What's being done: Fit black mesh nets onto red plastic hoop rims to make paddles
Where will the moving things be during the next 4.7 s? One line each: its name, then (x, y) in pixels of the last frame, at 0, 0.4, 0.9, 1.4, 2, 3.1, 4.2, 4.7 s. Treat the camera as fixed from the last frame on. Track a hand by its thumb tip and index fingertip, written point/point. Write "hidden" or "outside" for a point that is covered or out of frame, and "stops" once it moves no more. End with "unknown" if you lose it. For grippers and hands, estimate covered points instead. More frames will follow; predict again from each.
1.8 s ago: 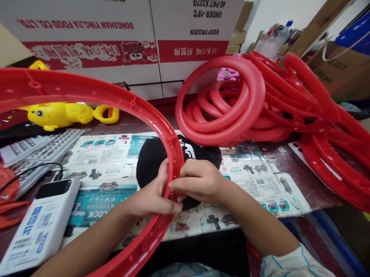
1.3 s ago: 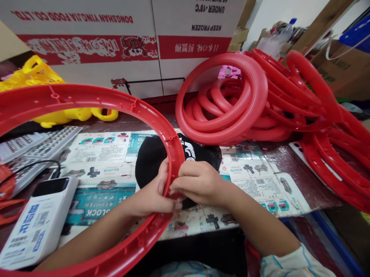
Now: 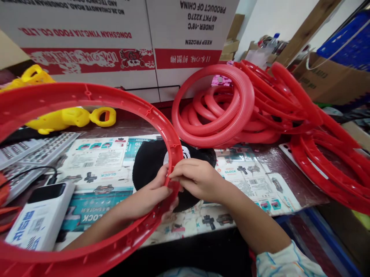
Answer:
red plastic hoop rim: (72, 177) (82, 182) (91, 185) (88, 183) (78, 187) (94, 191) (89, 188) (87, 193)
left hand: (177, 189)/(179, 169) (181, 189)/(182, 177) (179, 189)/(182, 182) (182, 199)/(181, 175) (183, 184)/(177, 174) (181, 190)/(180, 172) (177, 202)/(179, 172) (180, 186)/(176, 178)
right hand: (176, 176)/(169, 181) (174, 176)/(172, 177) (179, 170)/(175, 176) (179, 171)/(177, 176) (174, 173)/(178, 176) (173, 184)/(177, 187) (179, 173)/(180, 177) (175, 175)/(179, 176)

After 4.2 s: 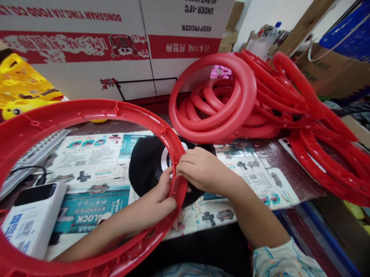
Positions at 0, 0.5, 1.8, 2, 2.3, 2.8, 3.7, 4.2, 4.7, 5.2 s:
red plastic hoop rim: (81, 189) (78, 194) (86, 197) (97, 205) (87, 205) (85, 203) (82, 206) (79, 214) (76, 215) (89, 217)
left hand: (177, 200)/(178, 169) (179, 183)/(175, 175) (185, 193)/(180, 169) (182, 180)/(180, 173) (181, 183)/(180, 171) (178, 189)/(182, 173) (189, 198)/(182, 169) (181, 188)/(175, 165) (177, 197)/(175, 179) (188, 197)/(180, 170)
right hand: (178, 170)/(179, 174) (174, 172)/(178, 173) (178, 168)/(179, 171) (176, 172)/(178, 175) (175, 173)/(176, 174) (179, 172)/(165, 170) (181, 171)/(168, 173) (174, 176)/(171, 177) (177, 171)/(179, 174) (174, 173)/(174, 174)

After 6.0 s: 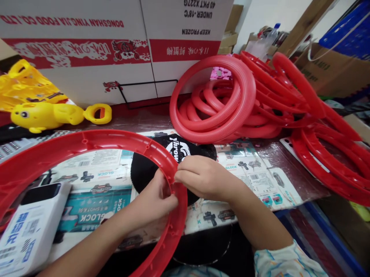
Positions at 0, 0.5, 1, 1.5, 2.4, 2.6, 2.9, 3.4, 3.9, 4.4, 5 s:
red plastic hoop rim: (81, 217) (86, 218) (87, 218) (92, 220) (98, 223) (91, 222) (87, 222) (95, 223) (94, 225) (99, 223) (96, 225)
thin silver wire: (223, 254) (223, 255) (223, 255) (220, 249) (217, 242) (216, 242) (214, 238) stops
left hand: (177, 195)/(180, 174) (179, 207)/(184, 182) (184, 210)/(187, 182) (182, 190)/(180, 174) (184, 184)/(181, 173) (181, 186)/(178, 176) (183, 190)/(182, 175) (188, 202)/(190, 181) (190, 202)/(190, 181) (186, 192)/(190, 189) (186, 192)/(182, 179)
right hand: (178, 175)/(180, 179) (177, 176)/(176, 181) (176, 181)/(180, 185) (178, 175)/(182, 177) (175, 172)/(178, 174) (176, 170)/(180, 169) (180, 171)/(179, 176) (177, 174)/(177, 178) (177, 174)/(177, 178) (180, 175)/(179, 180) (176, 181)/(176, 183)

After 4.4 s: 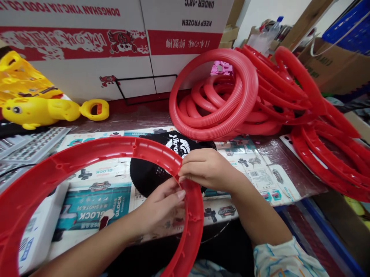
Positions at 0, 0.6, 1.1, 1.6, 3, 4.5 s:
red plastic hoop rim: (98, 222) (96, 224) (99, 217) (100, 213) (100, 209) (107, 200)
thin silver wire: (219, 232) (217, 233) (216, 234) (217, 238) (212, 226) (221, 221)
left hand: (187, 190)/(191, 186) (187, 190)/(182, 177) (189, 201)/(184, 181) (183, 207)/(178, 180) (185, 221)/(193, 190) (186, 192)/(185, 181)
right hand: (181, 172)/(180, 177) (177, 179)/(177, 180) (174, 178)/(183, 177) (179, 178)/(182, 178) (182, 173)/(177, 181) (180, 184)/(178, 188)

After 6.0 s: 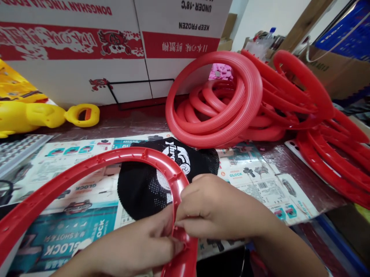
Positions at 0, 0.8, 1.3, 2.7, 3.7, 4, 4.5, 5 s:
red plastic hoop rim: (90, 235) (94, 225) (87, 224) (86, 219) (77, 177) (81, 182) (81, 186) (72, 187)
left hand: (182, 247)/(195, 231) (174, 246)/(191, 223) (167, 251)/(185, 226) (184, 184)/(180, 244) (173, 171)/(181, 161) (180, 179)/(182, 169) (178, 193)/(175, 167) (180, 200)/(176, 168)
right hand: (182, 220)/(184, 228) (177, 221)/(171, 225) (175, 220)/(169, 226) (177, 188)/(187, 188) (171, 158)/(170, 165) (172, 168)/(178, 171) (178, 165)/(172, 169) (178, 169)/(176, 175)

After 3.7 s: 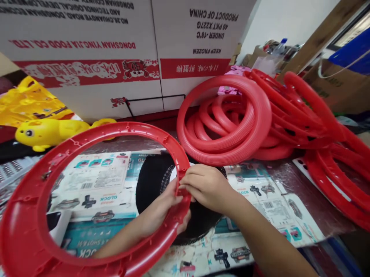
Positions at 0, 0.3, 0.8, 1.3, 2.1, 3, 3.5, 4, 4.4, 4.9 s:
red plastic hoop rim: (104, 200) (107, 203) (106, 206) (102, 211) (114, 204) (111, 217) (110, 209) (108, 212) (114, 216) (110, 218)
left hand: (182, 193)/(188, 179) (188, 200)/(189, 188) (186, 212)/(182, 182) (188, 220)/(183, 186) (183, 225)/(184, 189) (187, 209)/(179, 186) (188, 221)/(184, 196) (188, 202)/(183, 192) (191, 211)/(192, 208) (191, 215)/(182, 185)
right hand: (181, 182)/(180, 187) (181, 188)/(186, 191) (186, 186)/(181, 189) (187, 191)/(184, 196) (184, 192)/(183, 198) (185, 189)/(182, 191) (186, 186)/(186, 189) (184, 187)/(191, 188) (187, 188)/(184, 192) (187, 189)/(186, 194)

